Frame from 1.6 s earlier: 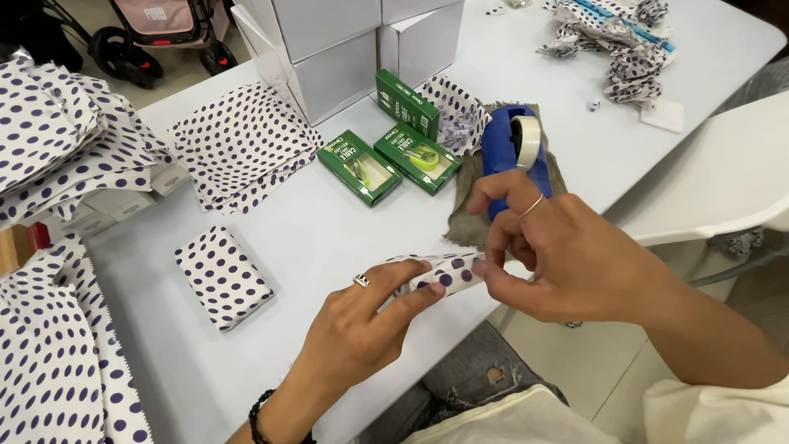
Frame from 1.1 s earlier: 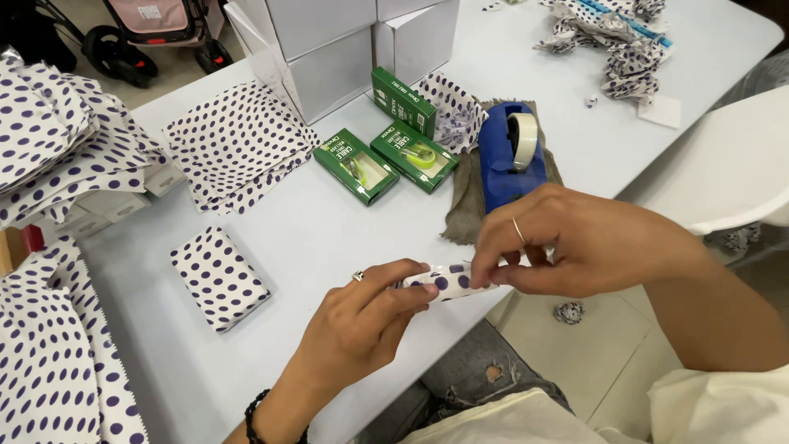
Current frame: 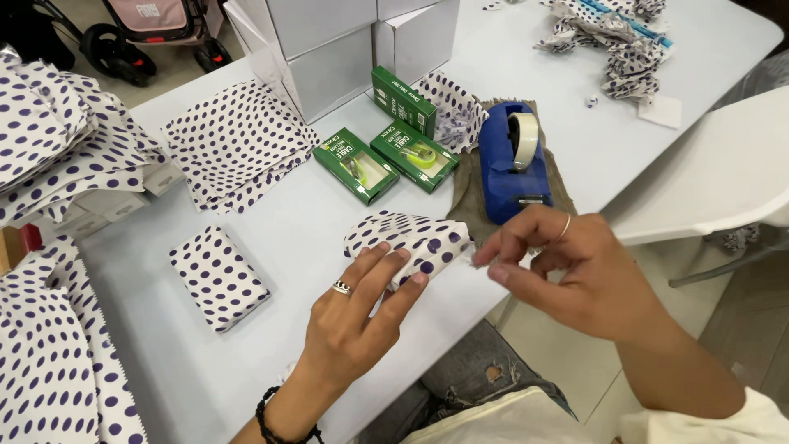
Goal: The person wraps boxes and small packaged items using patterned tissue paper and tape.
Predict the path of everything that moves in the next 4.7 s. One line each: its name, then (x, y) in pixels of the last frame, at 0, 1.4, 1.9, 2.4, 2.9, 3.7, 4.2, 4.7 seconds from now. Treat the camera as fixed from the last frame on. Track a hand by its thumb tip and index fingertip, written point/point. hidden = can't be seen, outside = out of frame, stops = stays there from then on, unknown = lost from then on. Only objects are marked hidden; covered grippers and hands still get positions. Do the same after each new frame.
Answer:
box wrapped in polka-dot paper: (409, 243) (392, 237) (403, 242) (388, 292) (385, 301) (369, 311) (367, 302) (363, 300)
left hand: (401, 280)/(420, 276) (387, 276)/(427, 273) (428, 339)/(439, 333) (361, 332)/(341, 303) (362, 328)/(348, 320) (348, 353)/(335, 337) (321, 306)/(333, 322) (351, 333)/(340, 333)
right hand: (493, 267)/(510, 263) (449, 255)/(439, 232) (454, 248)/(449, 193) (409, 305)/(415, 257) (410, 307)/(418, 283) (379, 314)/(370, 303) (382, 314)/(366, 297) (387, 323)/(391, 259)

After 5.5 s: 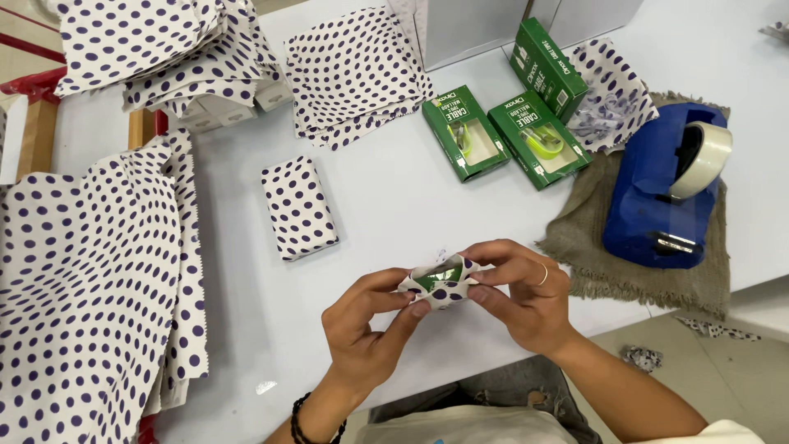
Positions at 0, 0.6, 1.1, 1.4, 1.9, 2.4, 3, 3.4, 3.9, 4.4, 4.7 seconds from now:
box wrapped in polka-dot paper: (440, 282) (442, 296) (441, 289) (463, 279) (594, 319) (587, 315) (589, 318) (546, 315) (508, 299) (499, 310) (494, 309)
strip of clear tape: hidden hidden hidden hidden hidden (674, 235) (641, 249) (610, 260) (546, 264) (487, 281) (486, 277)
left hand: (420, 302)/(407, 303) (422, 299)/(428, 291) (429, 311)/(430, 297) (440, 295)/(448, 286) (611, 285)/(624, 264) (607, 276)/(611, 258) (605, 277)/(611, 259) (543, 281)/(548, 258) (489, 302)/(492, 293) (489, 304)/(481, 300) (487, 302)/(479, 289)
right hand: (472, 289)/(479, 284) (468, 303)/(461, 291) (463, 297)/(460, 289) (484, 297)/(511, 279) (687, 220)/(678, 230) (694, 246)/(676, 261) (655, 251)/(634, 262) (629, 251)/(611, 259) (572, 278)/(564, 272) (501, 281)/(519, 292) (499, 285)/(522, 295)

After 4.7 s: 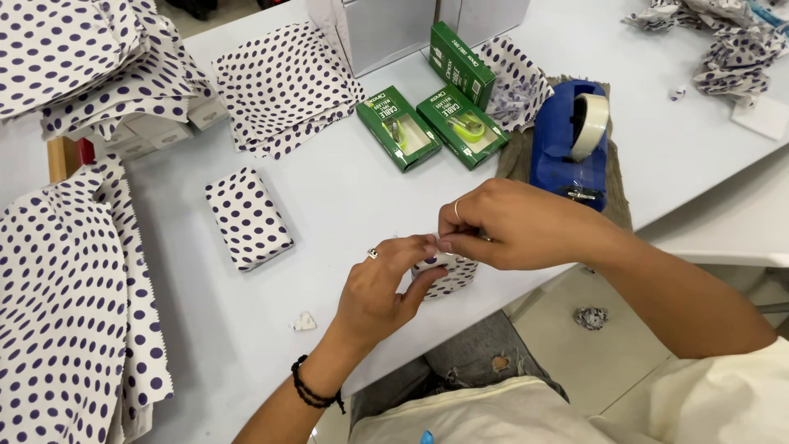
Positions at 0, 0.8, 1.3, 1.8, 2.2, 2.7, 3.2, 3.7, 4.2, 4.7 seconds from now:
box wrapped in polka-dot paper: (446, 271) (454, 270) (450, 273) (456, 265) (438, 250) (451, 251) (451, 256) (449, 255) (450, 257) (428, 261)
left hand: (441, 268)/(431, 255) (440, 268)/(431, 273) (439, 265)/(436, 263) (438, 260)/(432, 271) (429, 259)/(412, 255) (447, 269)/(432, 269) (449, 275)/(435, 276) (441, 270)/(438, 283) (440, 274)/(448, 271) (385, 266)/(376, 241)
right hand: (447, 248)/(468, 254) (456, 247)/(469, 253) (444, 245)/(461, 244) (443, 250)/(424, 196) (481, 213)/(483, 188) (473, 244)/(473, 226) (467, 253)/(457, 242) (470, 249)/(478, 246) (469, 239)/(454, 245) (485, 278)/(445, 256)

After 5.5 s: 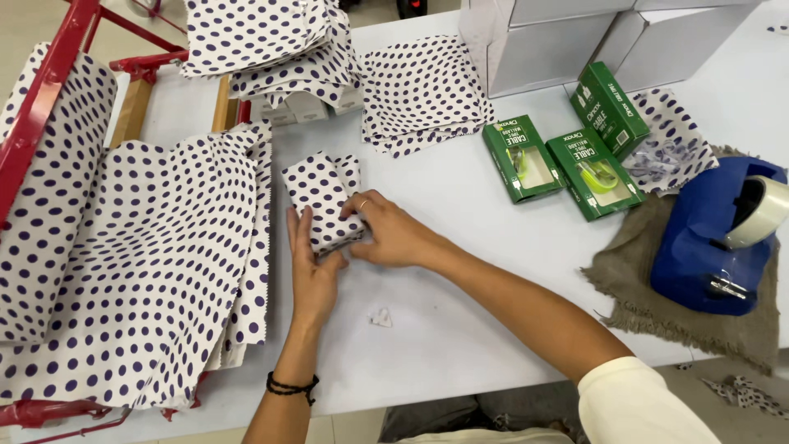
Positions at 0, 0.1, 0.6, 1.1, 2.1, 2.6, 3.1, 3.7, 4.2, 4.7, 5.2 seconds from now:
polka-dot paper sheet: hidden hidden (410, 94) (418, 203) (450, 249) (458, 253) (415, 257) (419, 269) (445, 235) (459, 241) (454, 232)
green cable box: (521, 158) (521, 158) (521, 158) (521, 158) (513, 169) (537, 202) (456, 242) (458, 252) (473, 252) (459, 252) (474, 247)
left hand: (342, 265)/(308, 207) (336, 261)/(299, 204) (356, 255)/(329, 213) (396, 259)/(379, 223) (403, 281)/(363, 220) (423, 308)/(405, 240) (419, 308)/(400, 240) (410, 287)/(398, 248) (454, 282)/(449, 257) (450, 309)/(433, 317) (492, 317)/(480, 306)
right hand: (352, 253)/(348, 215) (384, 193)/(369, 166) (442, 102)/(436, 104) (484, 195)/(483, 179) (520, 226)/(529, 185) (555, 202)/(579, 155) (456, 284)/(443, 198) (474, 305)/(461, 251) (477, 307)/(469, 255) (482, 306)/(473, 246) (485, 305)/(474, 252)

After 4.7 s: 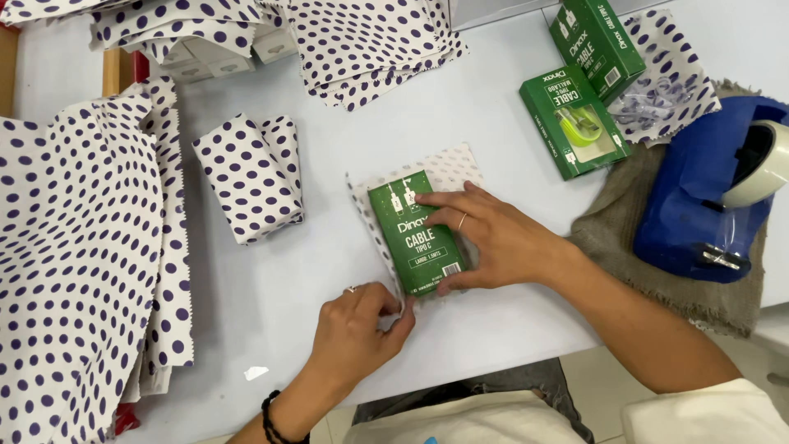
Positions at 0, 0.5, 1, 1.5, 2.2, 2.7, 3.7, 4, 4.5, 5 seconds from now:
polka-dot paper sheet: (413, 222) (405, 215) (427, 220) (416, 221) (436, 217) (444, 217) (456, 223) (457, 224) (461, 222) (447, 224)
green cable box: (415, 232) (434, 225) (444, 222) (437, 209) hidden hidden hidden hidden hidden hidden
strip of clear tape: hidden hidden hidden hidden hidden hidden (717, 267) (688, 274) (598, 248) (464, 249)
left hand: (407, 300)/(387, 312) (450, 312)/(437, 300) (436, 287)/(463, 275) (453, 278)/(469, 270) (453, 270)/(461, 253) (450, 265)/(465, 252) (448, 267)/(472, 251) (447, 266)/(472, 251) (454, 265)/(476, 249) (434, 247)/(450, 203)
right hand: (442, 294)/(429, 226) (446, 291)/(432, 232) (474, 213)/(496, 150) (464, 220)/(467, 213) (483, 248)/(472, 231) (485, 279)/(476, 254) (742, 285)/(720, 275) (701, 293)/(656, 303) (600, 268)/(572, 260) (479, 264)/(483, 175)

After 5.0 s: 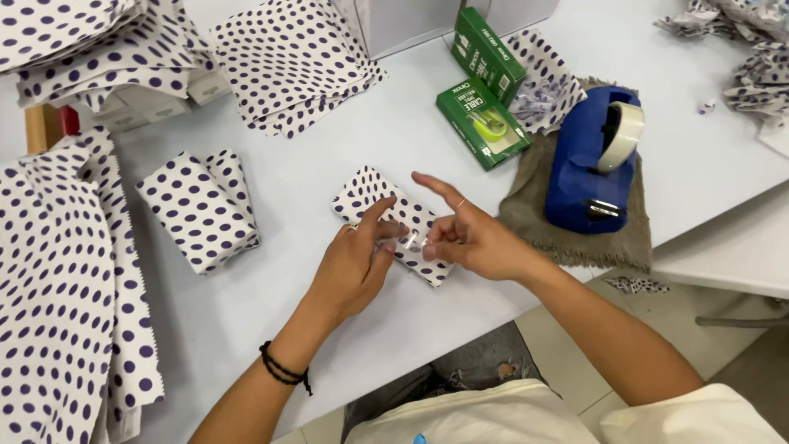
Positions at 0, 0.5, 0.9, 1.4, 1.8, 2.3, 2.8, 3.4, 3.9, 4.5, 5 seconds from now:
strip of clear tape: (413, 242) (400, 231) (400, 226) (396, 225) (395, 228) (390, 220) (381, 217) (370, 210) (364, 212) (361, 216) hidden
left hand: (386, 244)/(394, 204) (389, 226)/(388, 200) (397, 225)/(394, 197) (391, 222)/(380, 190) (381, 227)/(379, 197) (386, 226)/(372, 198) (388, 229)/(367, 197) (369, 216)/(365, 206) (360, 215)/(354, 212) (363, 230)/(354, 221) (368, 233)/(349, 202)
right hand: (428, 253)/(417, 175) (412, 241)/(402, 202) (404, 233)/(404, 227) (400, 232)/(402, 226) (404, 234)/(405, 233) (399, 218)/(393, 207) (388, 209)/(379, 209) (379, 209)/(369, 203) (371, 207)/(365, 208) (368, 208)/(370, 206) (381, 189)/(372, 178)

